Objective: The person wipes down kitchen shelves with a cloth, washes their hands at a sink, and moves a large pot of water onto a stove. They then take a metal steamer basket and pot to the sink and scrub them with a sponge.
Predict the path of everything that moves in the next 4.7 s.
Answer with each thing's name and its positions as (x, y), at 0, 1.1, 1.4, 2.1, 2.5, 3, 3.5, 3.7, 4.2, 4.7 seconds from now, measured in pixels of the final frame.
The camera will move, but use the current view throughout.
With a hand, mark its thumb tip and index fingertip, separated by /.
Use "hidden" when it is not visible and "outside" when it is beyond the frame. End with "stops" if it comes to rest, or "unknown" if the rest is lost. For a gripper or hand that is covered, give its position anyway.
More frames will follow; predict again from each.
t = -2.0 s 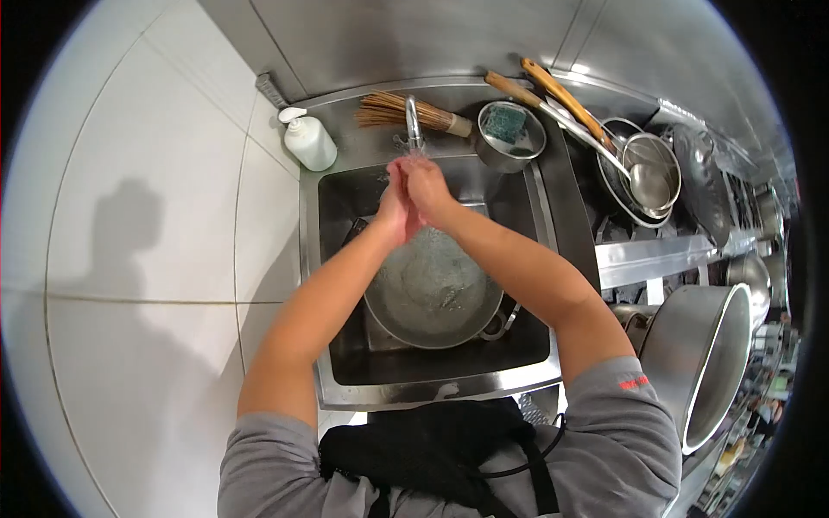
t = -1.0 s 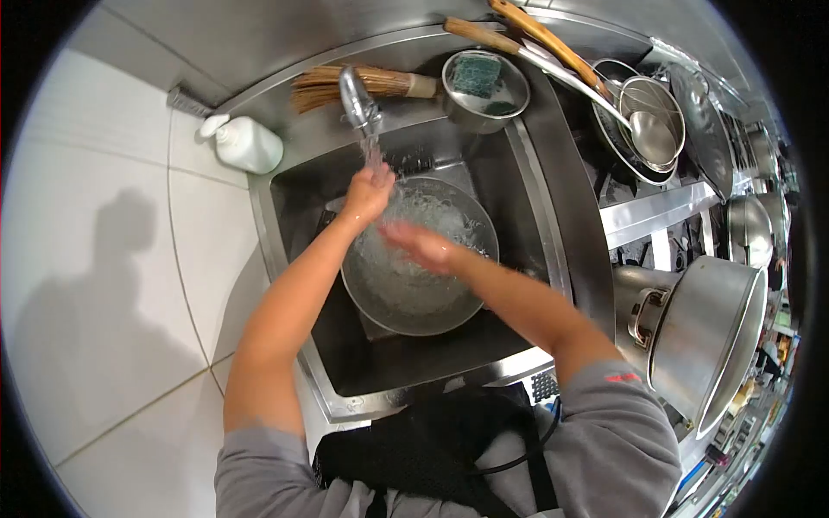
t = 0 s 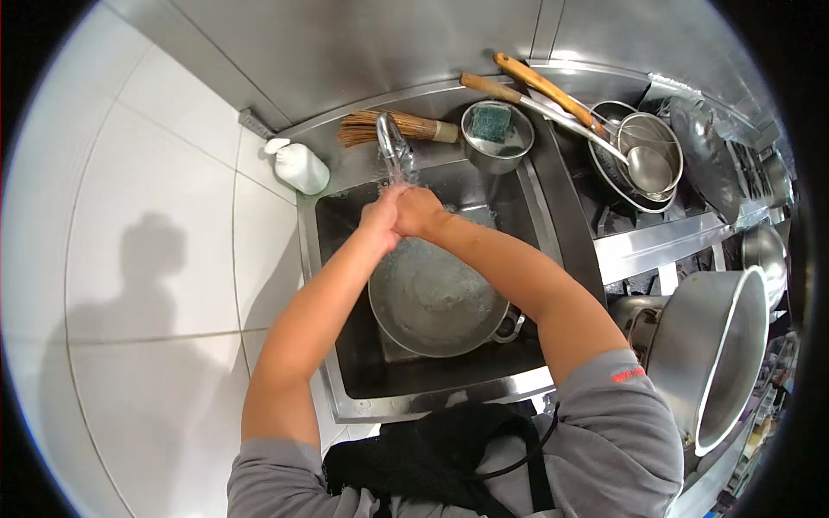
left hand: (398, 176)/(408, 184) (413, 367)/(408, 358) (421, 453)/(420, 447) (416, 454)/(413, 452) (417, 469)/(412, 463) (427, 461)/(423, 460) (422, 467)/(414, 467) (428, 470)/(424, 474) (420, 471)/(414, 468) (406, 474)/(401, 472)
right hand: (390, 214)/(395, 204) (551, 452)/(556, 443) (542, 494)/(540, 496) (575, 478)/(572, 476) (552, 501)/(550, 501) (555, 501)/(548, 503) (553, 507)/(544, 510) (557, 504)/(556, 500) (554, 499)/(552, 497) (562, 490)/(560, 488)

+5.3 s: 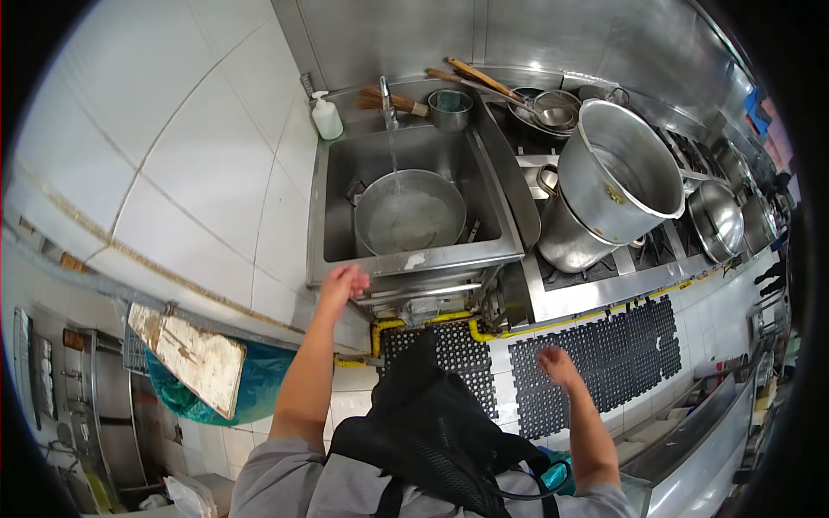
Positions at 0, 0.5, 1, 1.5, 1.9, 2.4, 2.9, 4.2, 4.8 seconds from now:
wide two-handled steel pot: (409, 214) (409, 214) (410, 209) (411, 209) (410, 211) (409, 218) (405, 202) (454, 250) (499, 419)
left hand: (356, 263)/(360, 266) (377, 136)/(370, 131) (389, 129)/(383, 114) (396, 132)/(400, 116) (365, 177)/(355, 174) (365, 193)/(358, 194) (357, 176)/(352, 176) (393, 154)/(388, 152) (485, 307)/(484, 302)
right hand: (541, 355)/(541, 353) (474, 213)/(475, 214) (464, 221)/(470, 229) (468, 225)/(468, 229) (469, 222)/(468, 228) (470, 228)/(468, 236) (473, 209)/(473, 219) (584, 306)/(561, 325) (553, 507)/(528, 512)

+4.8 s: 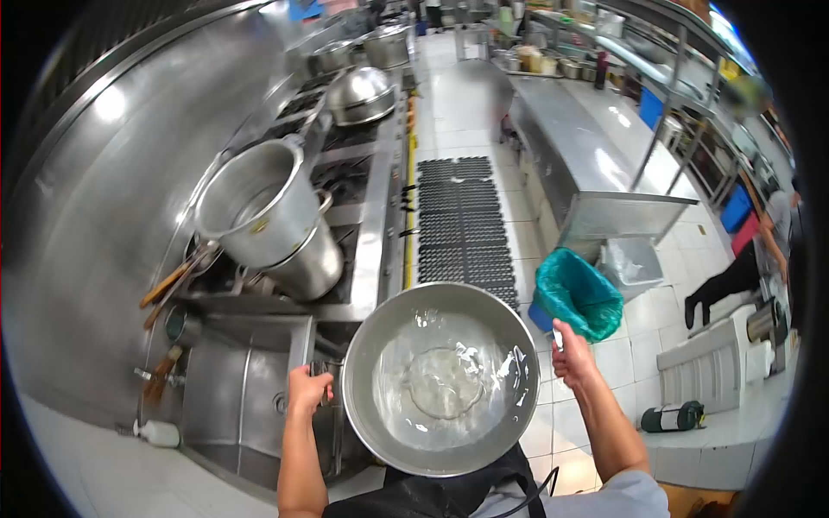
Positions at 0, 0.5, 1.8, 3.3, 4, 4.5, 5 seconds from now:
wide two-handled steel pot: (440, 379) (510, 359) (488, 195) (473, 107) (465, 89) (449, 79) (433, 61)
left hand: (329, 374)/(325, 373) (415, 333)/(412, 332) (418, 188)/(414, 188) (426, 108)/(422, 110) (427, 92)/(424, 95) (412, 85)/(409, 88) (400, 69)/(400, 69)
right hand: (554, 321)/(556, 347) (612, 333)/(610, 355) (557, 173)/(559, 185) (517, 91)/(520, 97) (505, 78)/(508, 82) (485, 66)/(487, 70) (461, 45)/(464, 50)

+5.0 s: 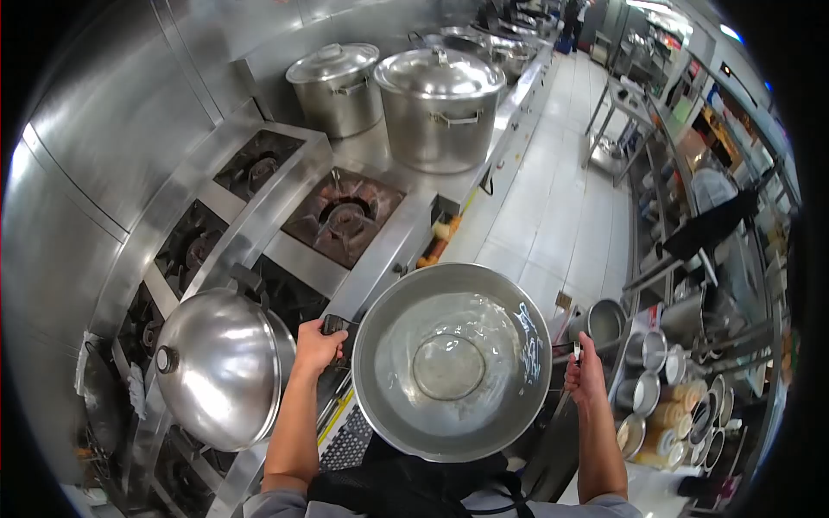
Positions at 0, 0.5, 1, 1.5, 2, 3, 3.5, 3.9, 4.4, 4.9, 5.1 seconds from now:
wide two-handled steel pot: (452, 363) (410, 235) (347, 185) (329, 171) (324, 169) (334, 180) (337, 181) (320, 185) stops
left hand: (344, 329)/(341, 331) (298, 204)/(302, 218) (258, 179)/(260, 192) (248, 181)/(246, 190) (246, 176)/(244, 187) (378, 387)/(369, 393) (423, 485)/(425, 489) (403, 513)/(406, 514) outside outside outside
right hand: (584, 329)/(576, 358) (553, 185)/(552, 215) (454, 132)/(458, 151) (417, 114)/(424, 128) (415, 117)/(417, 123) (409, 114)/(410, 124) (407, 113)/(409, 122) (416, 195)/(428, 176) (236, 303)/(233, 293) (164, 381)/(158, 354) (156, 376)/(156, 353)

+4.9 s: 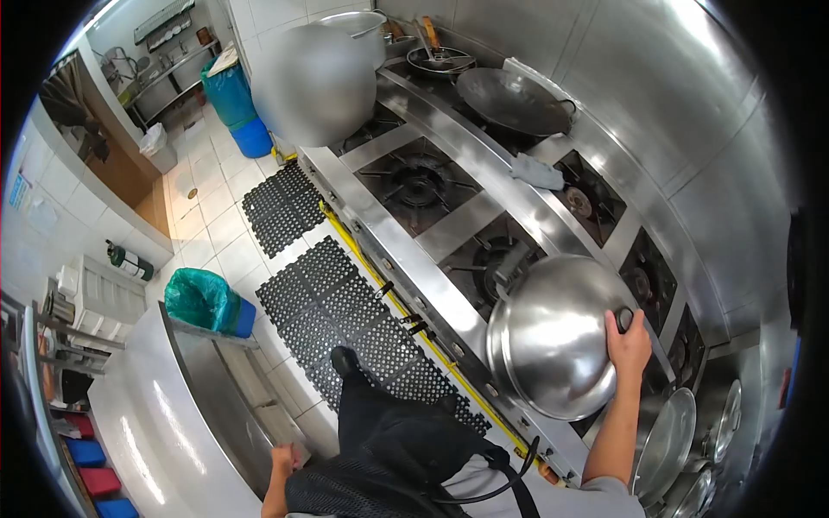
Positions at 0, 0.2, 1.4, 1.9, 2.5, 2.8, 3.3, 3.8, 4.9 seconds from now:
domed steel lid: (570, 335) (574, 335) (406, 176) (415, 179) stops
perforated steel steamer basket: (503, 356) (503, 356) (503, 356) (503, 356) (503, 356) (554, 336) (533, 323) (424, 261) (202, 156)
left hand: (293, 440)/(294, 443) (295, 429)/(291, 427) (252, 395)/(258, 403) (247, 355)/(248, 365) (305, 236)/(305, 242) (428, 231)/(424, 239) (526, 248)/(522, 272) (282, 202)/(294, 224) (123, 133)/(121, 136)
right hand: (610, 311)/(631, 313) (617, 305)/(633, 310) (404, 128)/(427, 125) (427, 171)/(449, 161) (593, 421)/(592, 422) (606, 411)/(615, 420) (643, 387)/(630, 392) (595, 273)/(579, 282) (255, 74)/(252, 87)

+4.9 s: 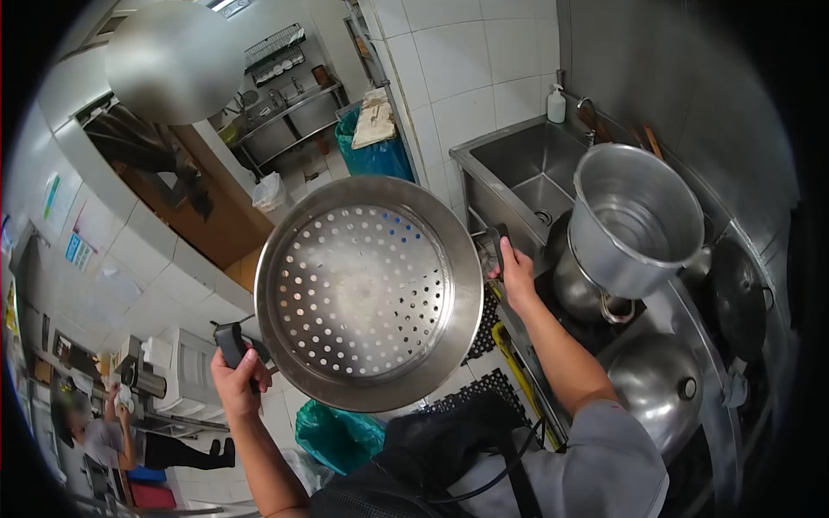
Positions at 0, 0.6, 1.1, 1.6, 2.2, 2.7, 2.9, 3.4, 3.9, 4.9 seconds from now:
perforated steel steamer basket: (369, 294) (414, 135) (519, 115) (536, 147) (544, 155) (551, 166) (550, 168) (549, 165) stops
green scouring sponge: hidden hidden (631, 160) (631, 160) (631, 160) (629, 154) (616, 134) (544, 142) (539, 144) (554, 148)
left hand: (252, 347)/(247, 345) (326, 119)/(322, 118) (470, 79)/(464, 76) (522, 116)/(519, 113) (524, 139)/(521, 134) (519, 165)/(517, 161) (515, 170)/(515, 169) (521, 177)/(518, 181) stops
right hand: (504, 235)/(494, 254) (518, 137)/(506, 151) (575, 166)/(563, 173) (607, 150)/(610, 153) (623, 169)/(626, 172) (627, 160)/(632, 159) (612, 134)/(620, 135) (541, 146)/(553, 141) (533, 147)/(553, 143) (547, 153)/(563, 147)

